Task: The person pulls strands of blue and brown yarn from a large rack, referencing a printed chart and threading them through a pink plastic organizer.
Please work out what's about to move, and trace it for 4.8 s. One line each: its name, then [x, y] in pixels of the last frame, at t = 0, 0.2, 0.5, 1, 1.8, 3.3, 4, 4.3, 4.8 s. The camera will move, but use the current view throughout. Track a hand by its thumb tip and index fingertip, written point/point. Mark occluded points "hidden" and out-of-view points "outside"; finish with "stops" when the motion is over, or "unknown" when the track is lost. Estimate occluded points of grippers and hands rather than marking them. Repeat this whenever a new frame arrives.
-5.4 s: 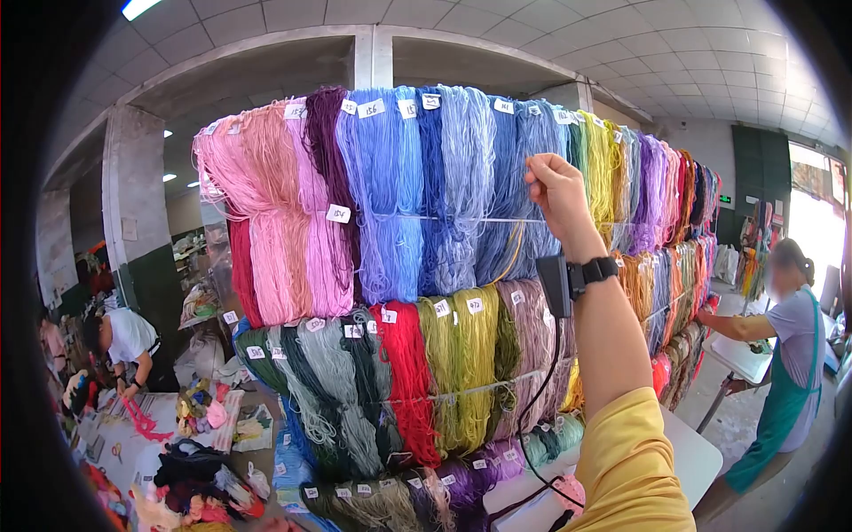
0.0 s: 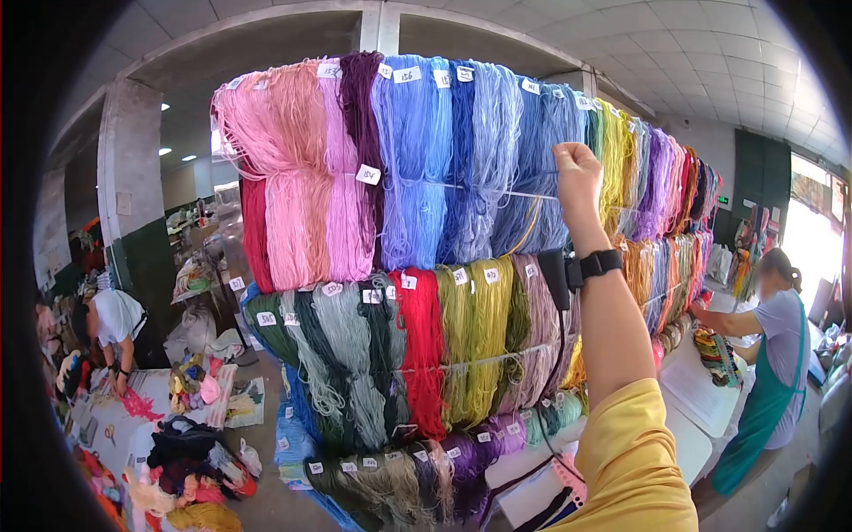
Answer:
pink plastic thread organizer: [570, 479] [570, 479] [570, 479] [570, 479] [570, 479] [570, 479] [570, 479] [570, 479] [587, 520]

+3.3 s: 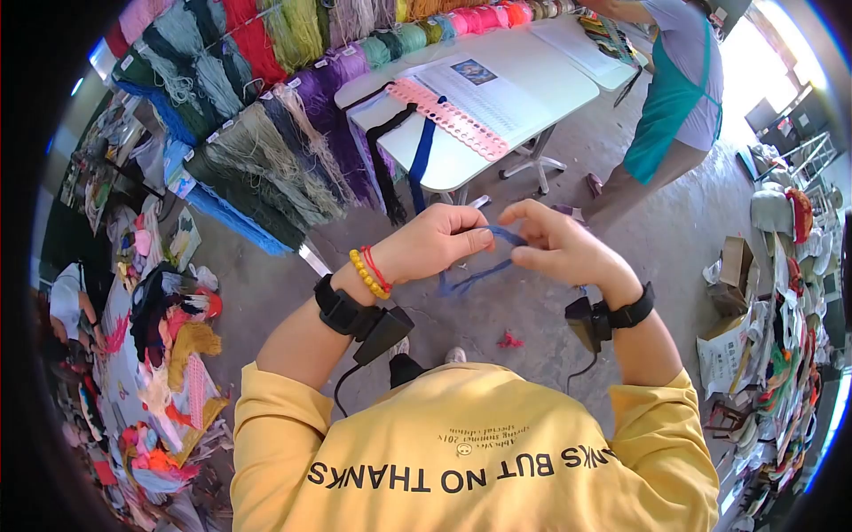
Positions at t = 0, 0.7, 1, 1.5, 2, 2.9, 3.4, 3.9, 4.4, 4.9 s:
blue yarn strands: [487, 255] [542, 176] [546, 97] hidden hidden hidden hidden [388, 105] [412, 92] [423, 127]
pink plastic thread organizer: [449, 118] [449, 118] [449, 118] [443, 123] [443, 132] [449, 149] [449, 157] [442, 157] [439, 146] [439, 150]
left hand: [491, 241]/[488, 250] [444, 154]/[451, 154] [400, 102]/[404, 104] [397, 92]/[398, 97] [404, 87]/[401, 89] [400, 95]/[406, 91] [396, 101]/[393, 106] [373, 112]/[371, 113] [388, 80]/[397, 81] [400, 98]/[398, 88]
right hand: [519, 251]/[510, 225] [596, 133]/[598, 139] [541, 39]/[537, 48] [418, 88]/[422, 93] [406, 80]/[404, 80] [401, 84]/[408, 85] [409, 101]/[410, 93] [418, 103]/[414, 96] [428, 97]/[427, 93] [407, 93]/[402, 90]

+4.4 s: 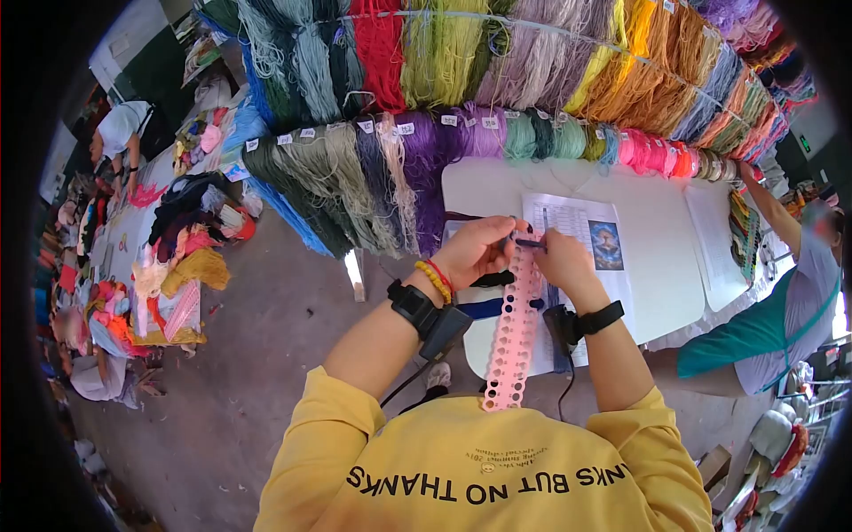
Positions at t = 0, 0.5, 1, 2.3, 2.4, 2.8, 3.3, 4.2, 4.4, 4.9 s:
blue yarn strands: [528, 243] [512, 296] [508, 287] [510, 232] [507, 233] [490, 239] [470, 238] [436, 255] [421, 266] [400, 227]
pink plastic thread organizer: [515, 319] [513, 323] [512, 321] [515, 320] [513, 322] [511, 321] [511, 324] [492, 312] [484, 311] [450, 306]
left hand: [510, 223]/[519, 226] [511, 245]/[517, 221] [488, 236]/[496, 235] [485, 230]/[480, 232] [486, 232]/[481, 234] [465, 233]/[458, 229] [442, 233]/[443, 221] [430, 228]/[428, 221] [414, 238]/[415, 234] [413, 246]/[420, 255]
right hand: [542, 252]/[545, 242] [522, 240]/[520, 230] [512, 233]/[514, 226] [515, 234]/[512, 229] [513, 234]/[510, 231] [515, 240]/[517, 233] [507, 243]/[508, 235] [492, 235]/[496, 251] [484, 230]/[488, 247] [511, 264]/[514, 255]

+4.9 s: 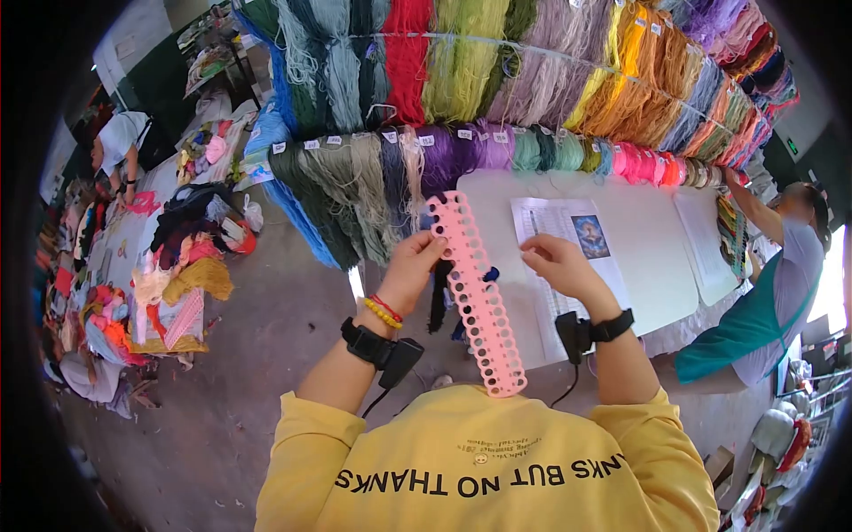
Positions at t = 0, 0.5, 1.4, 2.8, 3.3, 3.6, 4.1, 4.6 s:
blue yarn strands: [430, 223] [459, 211] [466, 225] stops
pink plastic thread organizer: [477, 294] [512, 281] [531, 286] stops
left hand: [443, 240]/[448, 249] [488, 226]/[491, 236] [520, 228]/[514, 232] [522, 230]/[515, 227] [520, 231]/[514, 229] [520, 232]/[514, 231] [526, 227]/[522, 229] [581, 232]/[573, 232]
right hand: [527, 257]/[528, 251] [590, 315]/[598, 281] [603, 298]/[611, 270] [557, 246]/[554, 222] [558, 246]/[558, 221] [559, 245]/[560, 221] [566, 245]/[565, 222] [610, 249]/[607, 227]

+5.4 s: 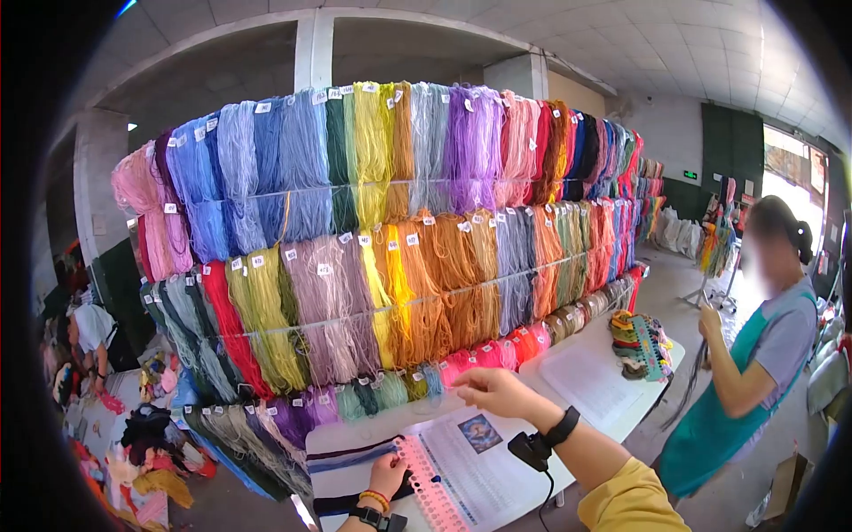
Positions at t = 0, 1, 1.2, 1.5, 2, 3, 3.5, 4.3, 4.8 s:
light purple yarn strand: hidden hidden hidden hidden [475, 121] [474, 222] [441, 458] [383, 456] [419, 430]
left hand: [406, 462]/[400, 464] [408, 454]/[405, 454] [408, 454]/[404, 454] [410, 451]/[406, 454] [408, 454]/[406, 456] [406, 459]/[400, 461] [401, 455]/[394, 453] [365, 440]/[371, 449] [327, 463]/[332, 467]
right hand: [462, 394]/[457, 386] [482, 126]/[483, 127] [473, 123]/[477, 123] [477, 119]/[475, 120] [472, 121]/[475, 123] [464, 260]/[460, 258] [450, 478]/[455, 475] [411, 476]/[418, 478] [507, 374]/[516, 370]

